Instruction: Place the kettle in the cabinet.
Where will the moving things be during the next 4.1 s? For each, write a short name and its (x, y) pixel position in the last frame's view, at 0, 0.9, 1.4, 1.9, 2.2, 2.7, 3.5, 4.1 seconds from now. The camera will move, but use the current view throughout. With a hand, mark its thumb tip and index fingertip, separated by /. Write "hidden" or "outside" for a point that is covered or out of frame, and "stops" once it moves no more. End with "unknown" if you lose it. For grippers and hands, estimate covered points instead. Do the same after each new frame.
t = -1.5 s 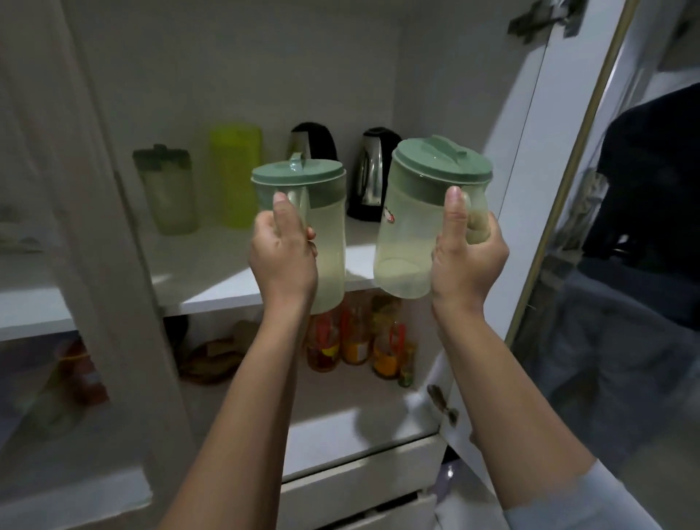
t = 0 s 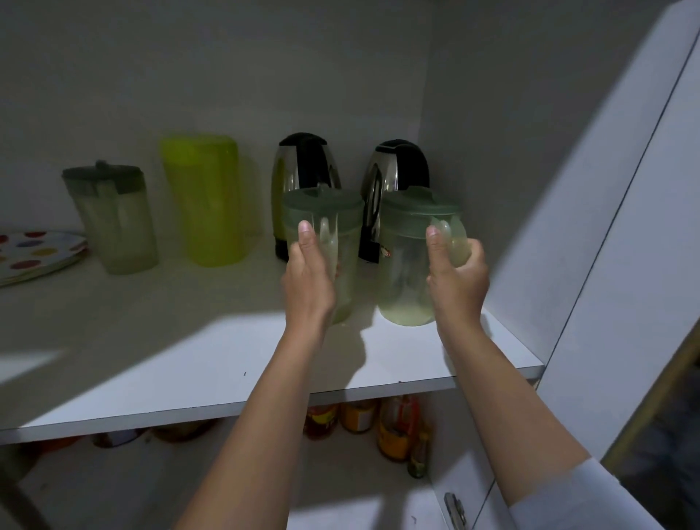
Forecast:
translucent pitcher with green lid: (327, 254) (310, 261) stops
translucent pitcher with green lid: (415, 257) (400, 270) stops
left hand: (302, 216)/(318, 223) (125, 296)/(185, 273) unknown
right hand: (429, 226)/(440, 245) (370, 314)/(409, 290) (85, 451)/(155, 369) unknown

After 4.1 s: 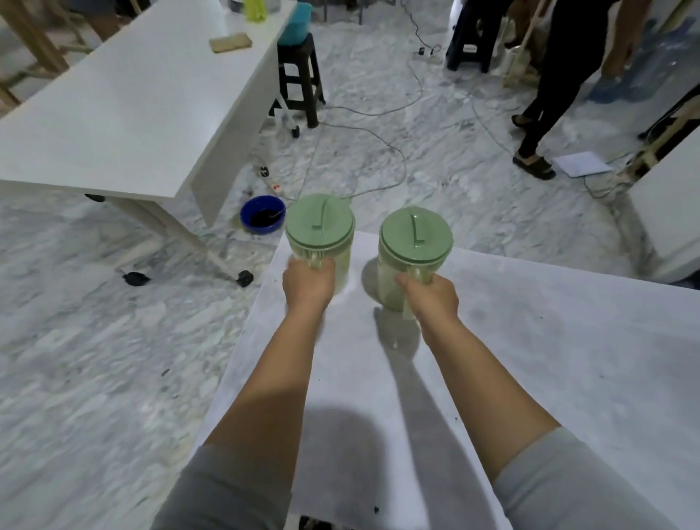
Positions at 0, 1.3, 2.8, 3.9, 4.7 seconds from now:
translucent pitcher with green lid: (320, 242) outside hidden hidden hidden
left hand: (329, 254)/(309, 263) outside unknown

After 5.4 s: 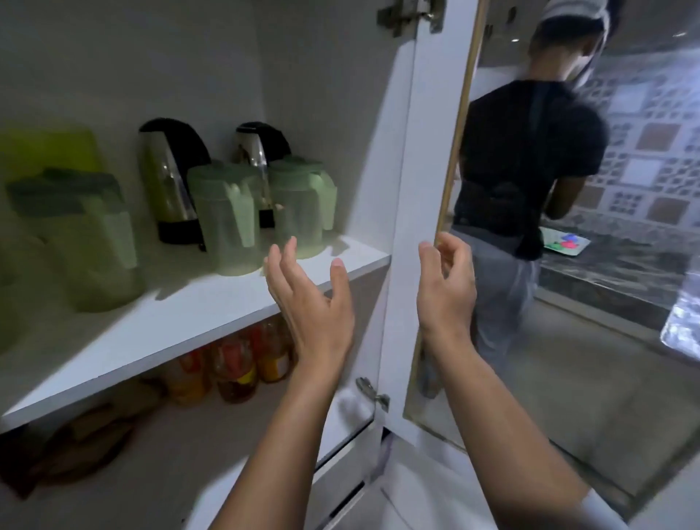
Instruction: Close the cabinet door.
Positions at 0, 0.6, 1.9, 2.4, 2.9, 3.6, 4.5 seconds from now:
wood-framed glass cabinet door: (552, 251) (552, 251) (601, 308) (492, 391) (297, 303) (176, 239) (187, 256)
left hand: (341, 259)/(303, 236) outside/(659, 244) outside outside outside outside outside
right hand: (432, 240)/(443, 229) outside outside unknown

